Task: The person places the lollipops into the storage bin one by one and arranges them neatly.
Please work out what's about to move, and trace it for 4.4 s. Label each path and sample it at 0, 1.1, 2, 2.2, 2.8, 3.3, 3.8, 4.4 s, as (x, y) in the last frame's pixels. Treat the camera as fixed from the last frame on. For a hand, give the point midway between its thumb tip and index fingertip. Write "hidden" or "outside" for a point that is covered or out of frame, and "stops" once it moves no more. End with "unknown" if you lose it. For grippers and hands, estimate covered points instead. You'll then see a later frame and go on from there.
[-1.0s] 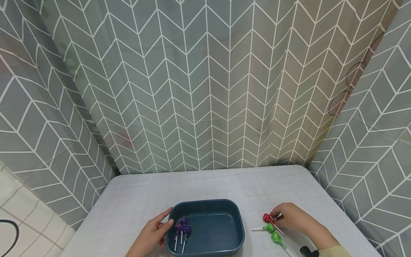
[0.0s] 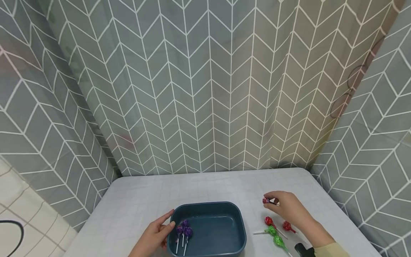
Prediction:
purple lollipop: (268, 201) (254, 205) (232, 202) (228, 204) (214, 207) (205, 208) (197, 217) (193, 223)
right hand: (264, 205) (248, 206) (228, 203) (223, 204) (210, 209) (202, 210) (194, 217) (191, 225)

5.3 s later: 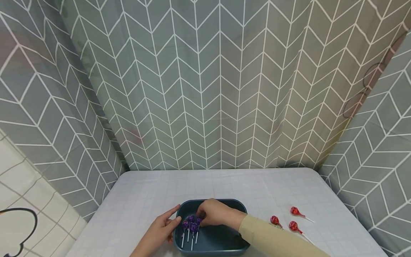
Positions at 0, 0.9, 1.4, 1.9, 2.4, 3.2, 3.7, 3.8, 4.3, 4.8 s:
red lollipop: (295, 228) (295, 228) (295, 228) (295, 228) (295, 228) (295, 228) (295, 226) (295, 226) (295, 224) (287, 218)
right hand: (197, 225) (203, 211) (219, 206) (237, 204) (259, 206) (289, 220) (289, 227) (290, 228) (290, 226) (283, 217)

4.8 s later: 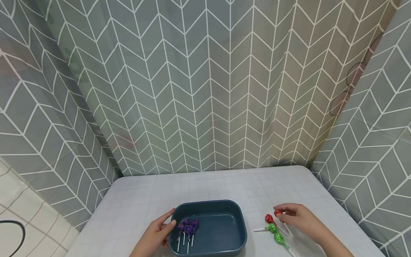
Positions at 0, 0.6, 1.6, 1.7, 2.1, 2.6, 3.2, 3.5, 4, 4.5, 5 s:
red lollipop: (279, 216) (265, 210) (234, 206) (230, 205) (219, 206) (211, 203) (203, 210) (201, 216) (201, 224) (199, 229) (199, 229)
right hand: (276, 215) (261, 210) (229, 206) (225, 205) (215, 206) (208, 204) (199, 213) (199, 218) (199, 226) (198, 231) (197, 231)

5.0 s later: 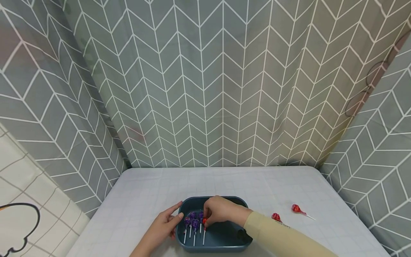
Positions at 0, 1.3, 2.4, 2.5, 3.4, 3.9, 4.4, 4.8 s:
right hand: (204, 226) (212, 207) (252, 198) (256, 199) (275, 196) (294, 191) (293, 201) (293, 207)

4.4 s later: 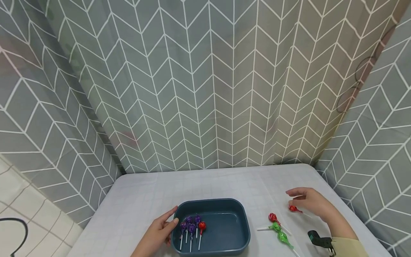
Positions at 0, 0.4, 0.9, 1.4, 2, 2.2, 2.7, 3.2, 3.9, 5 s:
red lollipop: (294, 209) (294, 209) (293, 207) (290, 202) (284, 198) (282, 196) (275, 196) (265, 197) (247, 199) (215, 213)
right hand: (288, 201) (289, 207) (290, 210) (287, 203) (280, 199) (279, 197) (272, 196) (263, 196) (245, 200) (212, 214)

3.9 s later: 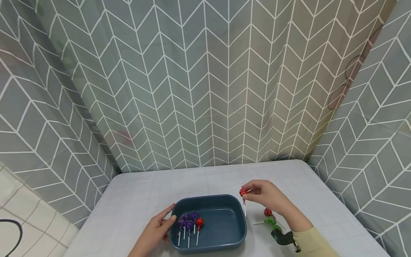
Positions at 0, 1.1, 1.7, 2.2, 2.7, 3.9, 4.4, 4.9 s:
red lollipop: (243, 195) (213, 209) (207, 217) stops
right hand: (242, 196) (210, 210) (205, 219) (204, 222) (204, 221) (205, 216) (213, 205) (237, 199)

